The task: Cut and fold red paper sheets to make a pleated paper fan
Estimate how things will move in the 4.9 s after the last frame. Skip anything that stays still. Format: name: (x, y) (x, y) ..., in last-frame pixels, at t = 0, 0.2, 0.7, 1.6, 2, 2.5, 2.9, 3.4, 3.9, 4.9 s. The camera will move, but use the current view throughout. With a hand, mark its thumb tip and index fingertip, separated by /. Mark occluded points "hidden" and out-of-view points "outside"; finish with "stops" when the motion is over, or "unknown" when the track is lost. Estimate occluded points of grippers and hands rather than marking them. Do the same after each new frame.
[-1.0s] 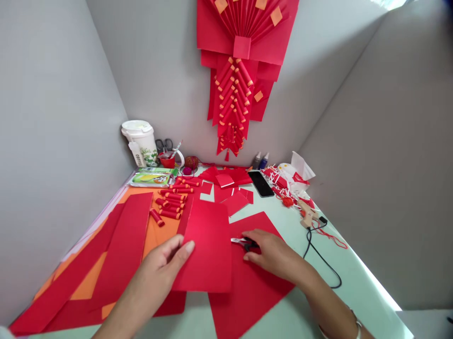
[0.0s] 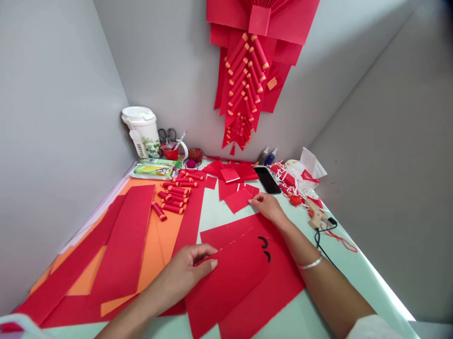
narrow red paper rectangle: (226, 276) (229, 263) (223, 243) (227, 264) (222, 269) (224, 275) (223, 273) (227, 268) (229, 268) (231, 273)
pleated red paper fan: (241, 170) (241, 170) (241, 170) (241, 170) (241, 170) (241, 170) (241, 170) (241, 170) (220, 167) (219, 163)
left hand: (224, 258)/(222, 263) (217, 250)/(217, 247) (212, 238)/(207, 229) (226, 254)/(234, 253) (225, 254)/(228, 247) (227, 262)/(232, 253) (225, 261)/(231, 250) (227, 262)/(233, 256) (229, 265)/(236, 261) (229, 270)/(239, 263)
right hand: (250, 200)/(253, 204) (255, 203)/(256, 206) (254, 216)/(246, 225) (240, 242)/(249, 260) (247, 229)/(248, 240) (244, 234)/(247, 241) (246, 228)/(246, 235) (238, 186)/(233, 174) (228, 180)/(225, 171) (236, 172)/(228, 167)

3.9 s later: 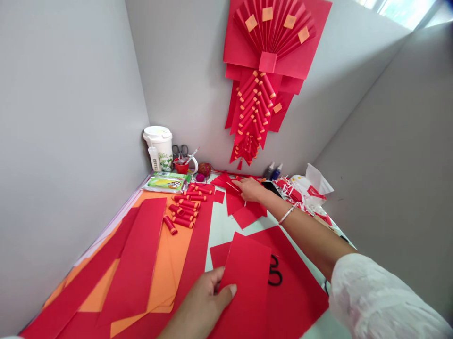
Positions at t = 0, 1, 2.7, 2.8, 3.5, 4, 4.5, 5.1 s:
narrow red paper rectangle: (244, 285) (247, 291) (256, 309) (256, 309) (258, 304) (259, 310) (258, 307) (258, 306)
red paper piece with V-notched end: hidden (237, 192) (236, 197) (236, 197) (228, 197) (242, 186) (258, 210) (256, 213)
left hand: (245, 282)/(250, 279) (245, 287)/(254, 281) (253, 303)/(262, 298) (253, 303)/(262, 297) (257, 308)/(262, 301) (254, 308)/(260, 293) stops
right hand: (237, 193)/(234, 184) (246, 186)/(238, 181) (242, 192)/(242, 193) (242, 192)/(242, 193) (237, 189)/(237, 191) (247, 184)/(246, 187) (267, 203)/(267, 207) (264, 200)/(268, 205)

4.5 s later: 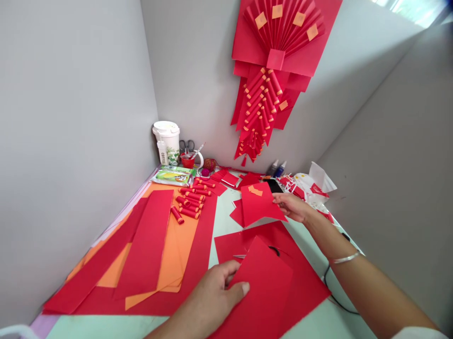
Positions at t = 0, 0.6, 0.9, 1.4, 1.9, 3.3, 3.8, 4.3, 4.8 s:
narrow red paper rectangle: (260, 287) (260, 286) (252, 280) (183, 232) (185, 231) (211, 231) (204, 229) stops
red paper piece with V-notched end: (260, 204) (258, 206) (268, 199) (284, 203) (280, 210) (264, 215) (247, 202) (240, 194) (235, 192)
left hand: (258, 286)/(262, 276) (257, 287)/(261, 278) (248, 268)/(254, 264) (182, 216)/(175, 208) (182, 217)/(174, 207) (197, 223)/(194, 213) (187, 219)/(183, 209) (189, 220)/(186, 210) (186, 219)/(183, 208)
right hand: (269, 197)/(269, 202) (266, 194)/(270, 200) (279, 193)/(282, 198) (294, 214)/(297, 213) (291, 216)/(293, 214) (276, 218)/(278, 220) (258, 198)/(255, 198) (249, 186)/(247, 187) (251, 187)/(251, 187)

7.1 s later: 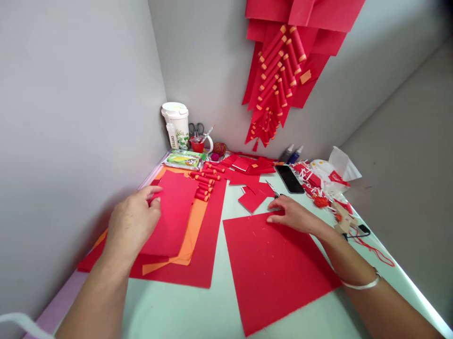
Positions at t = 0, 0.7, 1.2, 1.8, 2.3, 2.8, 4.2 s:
narrow red paper rectangle: (168, 213) (170, 216) (158, 220) stops
large red paper sheet: (276, 266) (288, 232) (292, 196) (263, 223) (268, 215) (256, 241) (253, 252)
left hand: (156, 199)/(159, 191) (173, 191)/(170, 183) (199, 199)/(198, 193) (234, 222)/(240, 226) (234, 242)/(235, 230) (230, 217)/(236, 221) (230, 222)/(236, 218)
right hand: (270, 217)/(270, 209) (299, 199)/(299, 196) (327, 184)/(324, 178) (292, 210)/(290, 207) (290, 212)/(289, 211) (278, 223)/(275, 224) (246, 172)/(248, 170)

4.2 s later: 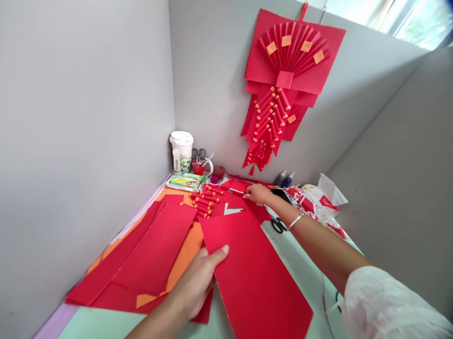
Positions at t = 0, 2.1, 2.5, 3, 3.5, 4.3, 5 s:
large red paper sheet: (256, 275) (234, 280) stops
pleated red paper fan: (244, 187) (271, 318) (256, 322) (246, 305) (248, 298) (270, 306) (274, 307)
left hand: (233, 245)/(237, 241) (243, 313)/(243, 324) (242, 293)/(243, 282) (242, 281)/(239, 269) (246, 281)/(244, 284) (255, 286)/(253, 283) (256, 287)/(255, 281)
right hand: (245, 195)/(247, 193) (296, 291)/(289, 272) (271, 303)/(265, 294) (257, 289)/(248, 280) (255, 289)/(243, 276) (261, 275)/(257, 276) (265, 274)/(262, 276)

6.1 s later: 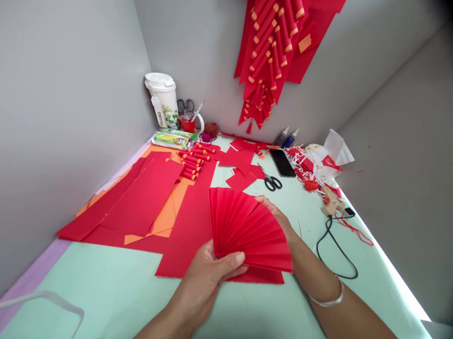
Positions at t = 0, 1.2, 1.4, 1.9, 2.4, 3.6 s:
left hand: (245, 252)/(242, 236) (223, 233)/(223, 222) (221, 232)/(221, 225) (223, 232)/(222, 226) (221, 232)/(225, 227) (241, 238)/(239, 233)
right hand: (252, 211)/(253, 206) (256, 213)/(255, 212) (254, 215)/(253, 215) (255, 215)/(253, 214) (259, 211)/(258, 214) (255, 213)/(250, 204)

